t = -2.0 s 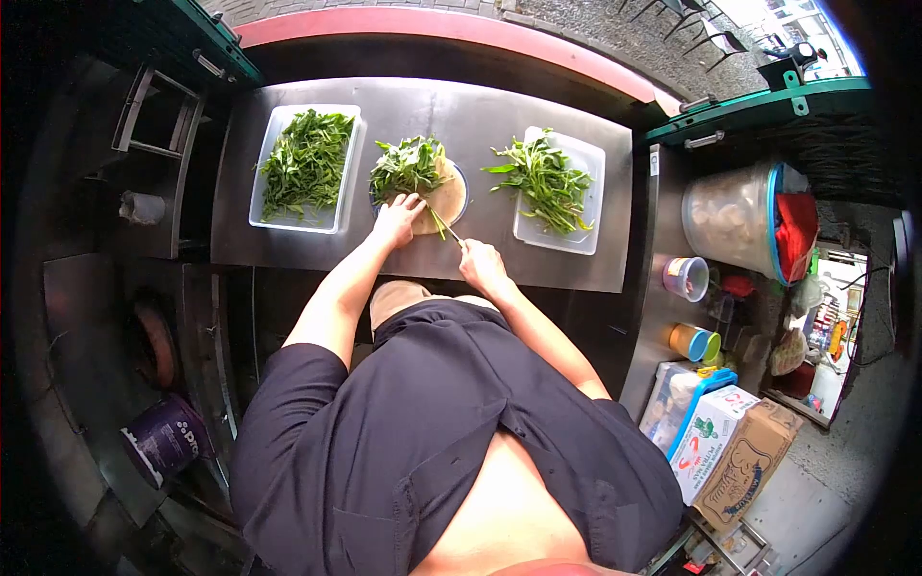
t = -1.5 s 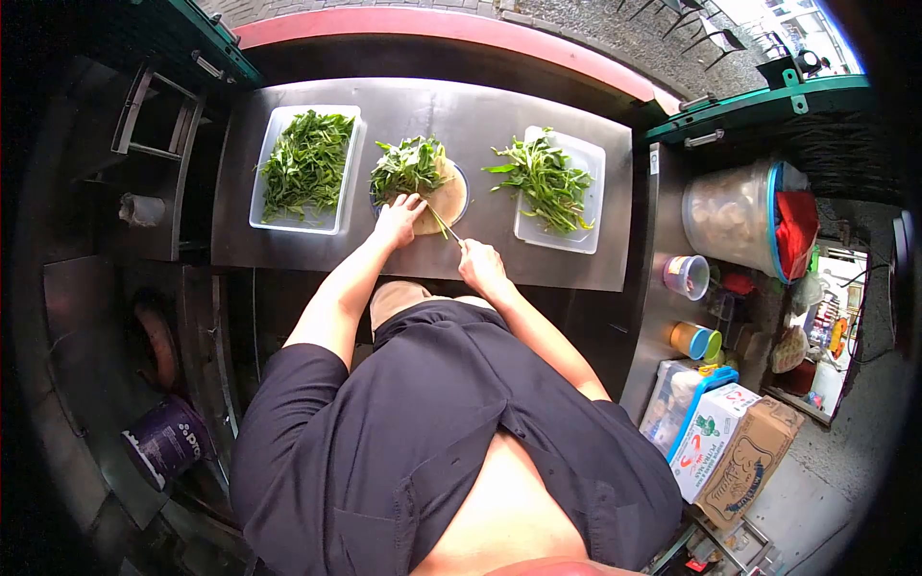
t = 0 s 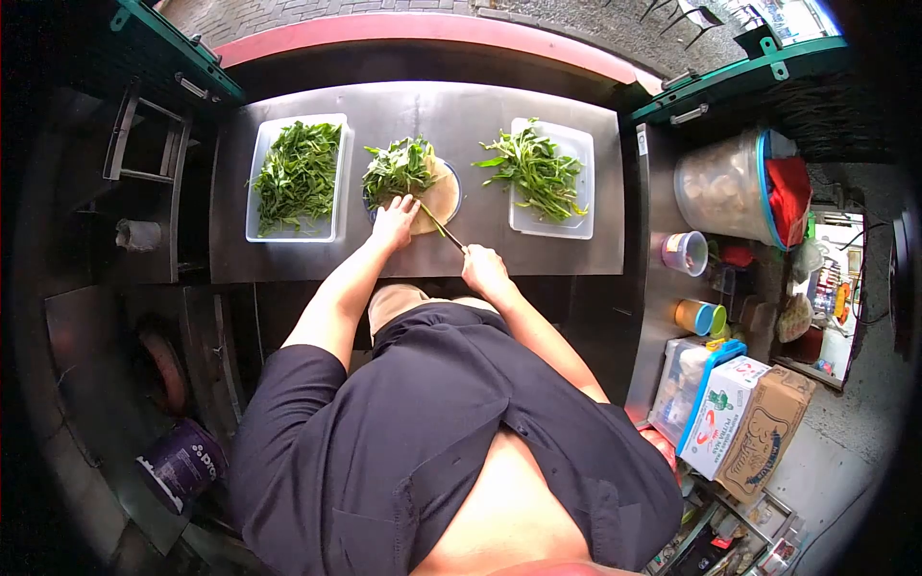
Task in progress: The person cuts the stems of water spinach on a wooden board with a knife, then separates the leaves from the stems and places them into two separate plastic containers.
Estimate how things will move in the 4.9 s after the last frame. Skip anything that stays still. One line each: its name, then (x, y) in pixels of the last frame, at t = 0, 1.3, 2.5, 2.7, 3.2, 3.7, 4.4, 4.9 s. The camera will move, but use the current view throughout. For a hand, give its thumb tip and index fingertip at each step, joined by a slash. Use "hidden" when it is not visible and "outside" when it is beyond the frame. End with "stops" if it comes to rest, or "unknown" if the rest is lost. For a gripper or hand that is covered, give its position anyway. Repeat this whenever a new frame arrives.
kitchen knife with wooden handle: (449, 236) (455, 236) (458, 239) (461, 242) (465, 247) (469, 249) (443, 228) (430, 226)
left hand: (401, 233)/(417, 202) (413, 232)/(432, 207) (411, 237)/(432, 209) (411, 237)/(432, 208) (412, 234)/(432, 208) (421, 220)/(419, 216) (417, 207)/(415, 207) (414, 203)/(414, 205)
right hand: (468, 255)/(470, 257) (472, 251)/(474, 255) (478, 258)/(480, 263) (481, 262)/(482, 264) (486, 269)/(486, 266) (487, 279)/(487, 272) (455, 253)/(459, 244) (440, 255)/(446, 246)

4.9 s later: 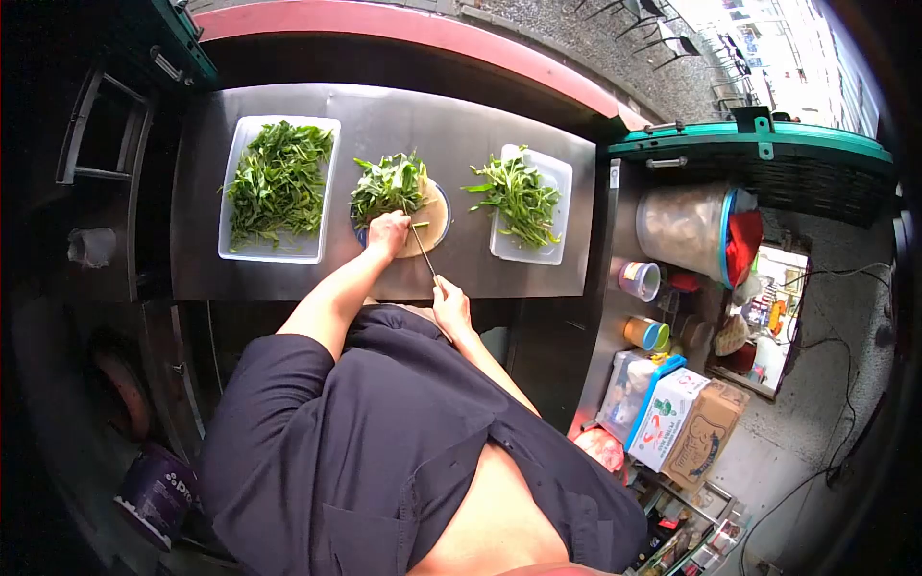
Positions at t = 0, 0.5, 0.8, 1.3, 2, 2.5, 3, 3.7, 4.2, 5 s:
right hand: (436, 286)/(439, 275) (440, 285)/(442, 274) (446, 285)/(447, 274) (446, 281)/(444, 272) (452, 276)/(453, 263) (440, 289)/(439, 277) (440, 290)/(440, 277) (437, 290)/(434, 280) (443, 297)/(444, 285) (444, 291)/(445, 279)

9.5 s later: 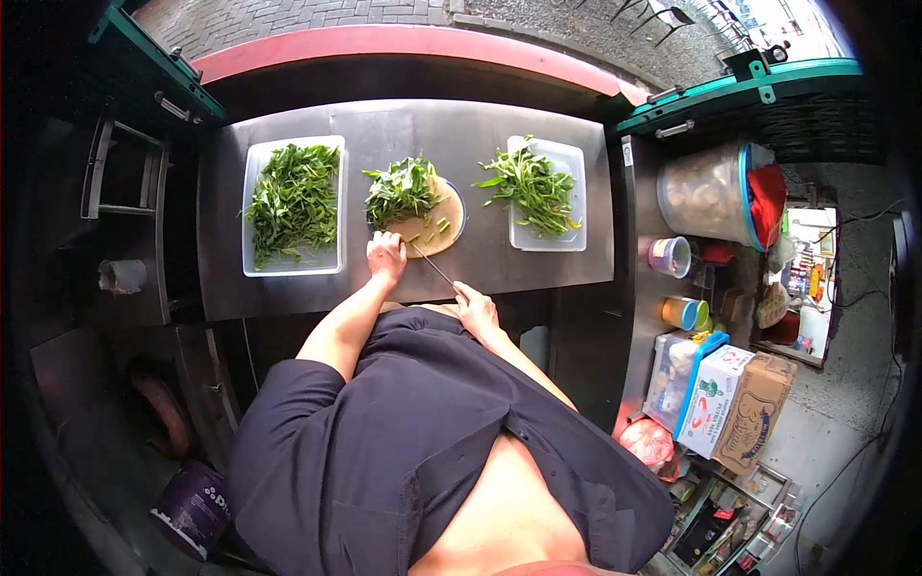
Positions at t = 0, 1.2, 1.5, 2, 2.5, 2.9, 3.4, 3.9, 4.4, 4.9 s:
kitchen knife with wooden handle: (436, 269) (430, 261) (429, 261) (431, 262) (498, 240) (483, 235) stops
cut stem pieces: (439, 228) (439, 228) (439, 228) (439, 228) (439, 228) (439, 228) (423, 221) (425, 223) (413, 220) (391, 215)
left hand: (404, 243)/(400, 242) (401, 239)/(399, 237) (401, 239)/(399, 237) (399, 238)/(396, 237) (404, 231)/(399, 228) (414, 244)/(402, 226) (423, 243)/(408, 219) (427, 240)/(415, 218) (410, 229)/(411, 219) (387, 225)/(387, 211)
right hand: (459, 297)/(458, 284) (447, 286)/(448, 273) (444, 286)/(444, 272) (452, 292)/(451, 278) (498, 280)/(505, 255) (489, 274)/(500, 253) (436, 234)/(436, 208) (437, 238)/(434, 214) (415, 230)/(418, 215) (396, 219)/(397, 206)

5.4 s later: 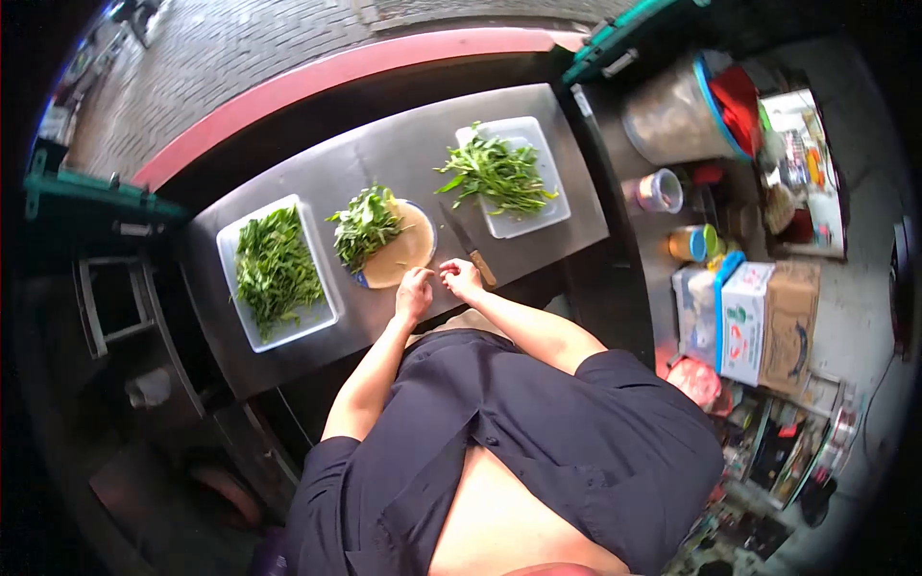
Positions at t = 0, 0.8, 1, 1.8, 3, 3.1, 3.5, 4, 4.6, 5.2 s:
leafy water spinach stalk: hidden hidden hidden hidden (518, 193) (518, 189) (536, 176) (530, 180) (540, 174) (541, 166)
left hand: (426, 284)/(432, 274) (503, 244)/(506, 238) (514, 247)/(516, 240) (523, 230)/(520, 221) (529, 246)/(528, 228) (530, 243)/(528, 226) (529, 213)/(526, 208) (537, 188)/(532, 189) (553, 195)/(550, 194) (552, 162)/(553, 159)
right hand: (447, 274)/(440, 268) (536, 200)/(535, 191) (526, 202)/(525, 186) (545, 190)/(545, 186) (544, 202)/(546, 197) (550, 197)/(549, 193) (563, 175)/(558, 174) (564, 186)/(558, 184) (564, 173)/(559, 170) (557, 171)/(553, 169)

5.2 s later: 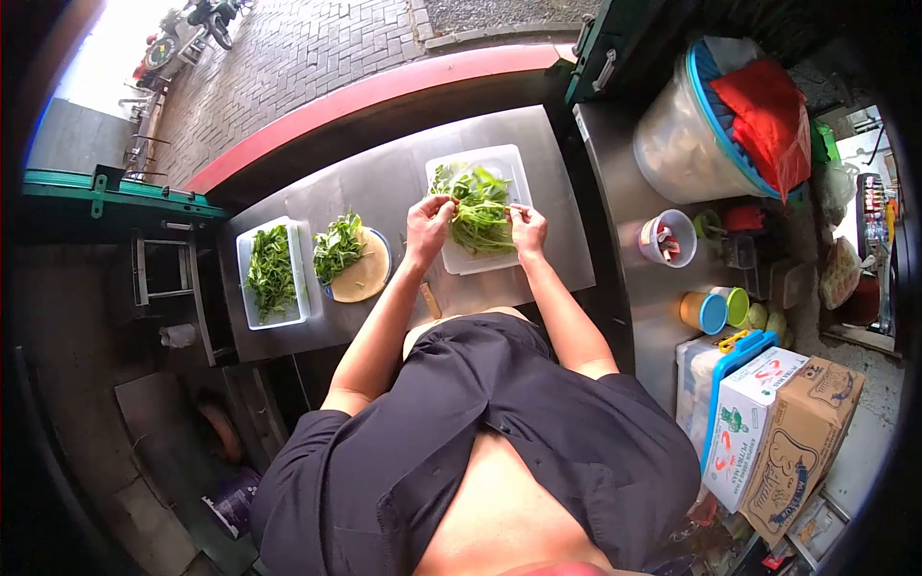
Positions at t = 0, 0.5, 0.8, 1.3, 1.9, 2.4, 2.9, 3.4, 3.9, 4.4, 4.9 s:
kitchen knife with wooden handle: (422, 284) (422, 284) (422, 284) (422, 284) (422, 284) (422, 284) (422, 284) (415, 267) (397, 303) (378, 276) (382, 279)
leafy water spinach stalk: (470, 204) (465, 221) (444, 228) (441, 240) (374, 239) (333, 284) (329, 281) (336, 275) (322, 276) stops
left hand: (451, 203)/(457, 200) (450, 227)/(453, 222) (461, 243)/(464, 239) (456, 267)/(455, 264) (380, 274)/(382, 270) (344, 300)/(347, 298) (335, 295)/(338, 292) (343, 289)/(343, 288) (327, 288)/(329, 286) (323, 289)/(326, 286) (334, 295)/(338, 293)
right hand: (513, 208)/(511, 205) (522, 232)/(530, 223) (469, 254)/(466, 247) (460, 271)/(461, 267) (380, 282)/(384, 275) (351, 305)/(354, 304) (349, 273)/(355, 255) (419, 305)/(429, 288) (408, 328)/(408, 314) (406, 291)/(397, 280) (404, 307)/(400, 296)

